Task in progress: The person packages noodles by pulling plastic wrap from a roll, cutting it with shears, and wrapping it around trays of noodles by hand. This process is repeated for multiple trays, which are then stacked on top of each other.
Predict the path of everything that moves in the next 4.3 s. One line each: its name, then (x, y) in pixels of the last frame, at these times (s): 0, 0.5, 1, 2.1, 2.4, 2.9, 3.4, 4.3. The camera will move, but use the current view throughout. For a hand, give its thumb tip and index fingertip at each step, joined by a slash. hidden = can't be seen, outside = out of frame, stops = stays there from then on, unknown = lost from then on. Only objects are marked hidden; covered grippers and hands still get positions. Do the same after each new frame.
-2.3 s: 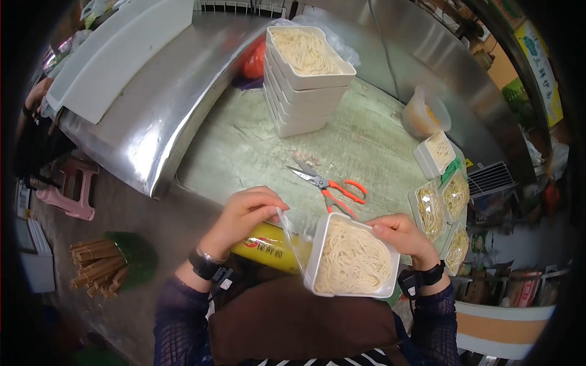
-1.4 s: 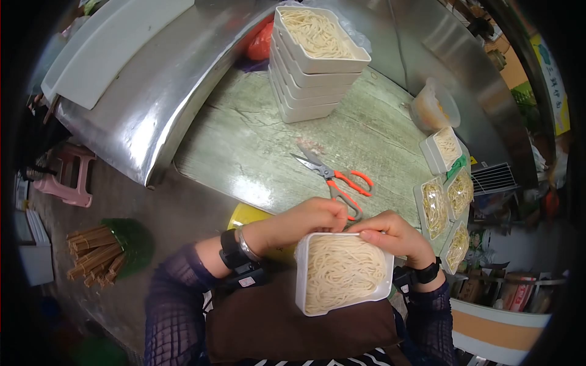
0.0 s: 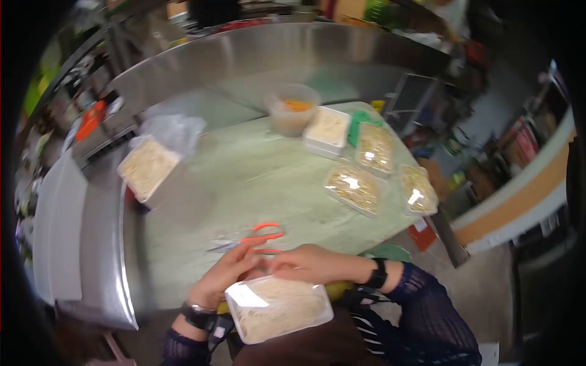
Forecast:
white tray of noodles: (279, 307) (240, 154) (138, 151) (141, 160) stops
white tray of noodles: (329, 127) (329, 127) (329, 127) (329, 127) (329, 127) (329, 126) (320, 190) (238, 273)
orange-handled shears: (244, 242) (244, 242) (244, 242) (244, 242) (244, 242) (244, 242) (240, 205) (240, 205)
left hand: (259, 258)/(267, 246) (198, 280)/(198, 275) (129, 209)/(109, 189) (143, 199)/(122, 181) (155, 249)/(136, 227) (225, 266)/(227, 243) (226, 224)/(224, 217) (207, 311)/(205, 304)
right hand: (280, 275)/(278, 272) (270, 137)/(262, 137) (154, 131)/(154, 132) (159, 139)/(167, 141) (309, 122)/(314, 116) (342, 142)/(345, 145) (356, 189)/(346, 177) (319, 306)/(319, 296)

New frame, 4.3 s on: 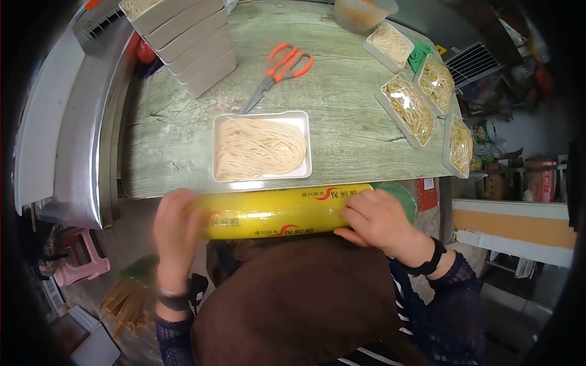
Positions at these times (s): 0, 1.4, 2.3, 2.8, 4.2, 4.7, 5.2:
white tray of noodles: (262, 146) (262, 146) (262, 146) (262, 146) (277, 169) (278, 170) (278, 183)
yellow roll of plastic wrap: (279, 211) (285, 209) (290, 212) (282, 223) stops
left hand: (194, 207)/(193, 198) (244, 250)/(236, 239) (219, 220)/(217, 216) (181, 281)/(177, 270) (228, 131)/(235, 124) (222, 151)/(235, 156) (219, 151)/(239, 167)
right hand: (344, 231)/(351, 218) (358, 242)/(363, 238) (339, 197)/(342, 191) (401, 252)/(406, 249) (321, 130)/(314, 133) (324, 141)/(315, 143) (323, 139)/(313, 160)

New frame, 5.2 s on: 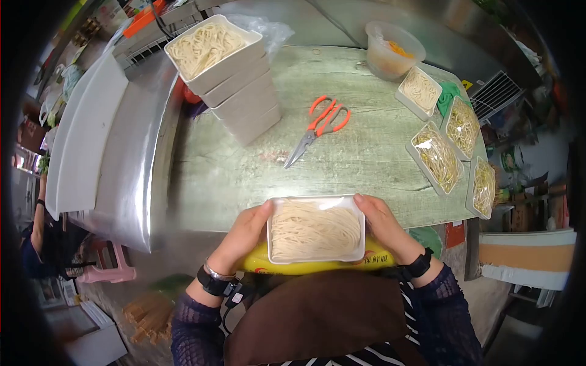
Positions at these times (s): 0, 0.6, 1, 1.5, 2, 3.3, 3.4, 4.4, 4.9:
white tray of noodles: (316, 229) (337, 246) (320, 279) (301, 283) (300, 277) (309, 282) (312, 282) (335, 266) (335, 255)
left hand: (268, 202)/(284, 214) (281, 237)/(279, 227) (305, 267)/(322, 257) (290, 260)/(310, 240) (290, 253)/(305, 232) (304, 261)/(318, 233) (305, 258)/(318, 218) (304, 211)/(314, 186) (251, 237)/(246, 232)
right hand: (358, 196)/(348, 212) (386, 221)/(358, 225) (362, 254)/(344, 253) (378, 220)/(375, 216) (373, 219)/(371, 214) (329, 237)/(307, 238) (331, 243)/(301, 239) (342, 225)/(339, 228) (334, 218)/(331, 221)

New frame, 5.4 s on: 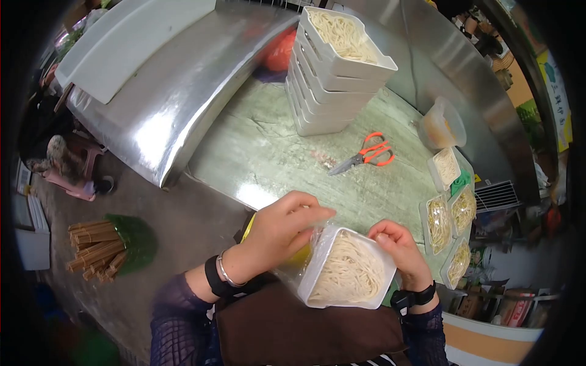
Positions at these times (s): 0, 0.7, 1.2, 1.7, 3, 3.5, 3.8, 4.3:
white tray of noodles: (350, 268) (347, 267) (346, 267) (344, 268) (344, 260) (334, 262) (330, 264) (340, 257)
left hand: (313, 224)/(325, 212) (300, 207)/(313, 207) (306, 224)/(316, 226) (264, 204)/(270, 210) (293, 179)/(296, 195) (343, 228)/(344, 227) (343, 244)/(342, 242) (311, 234)/(318, 200)
right hand: (376, 236)/(369, 238) (372, 236)/(366, 238) (371, 237)/(366, 238) (369, 238)/(364, 238) (382, 235)/(375, 234) (371, 237)/(365, 236) (362, 236)/(357, 236) (366, 230)/(362, 231)

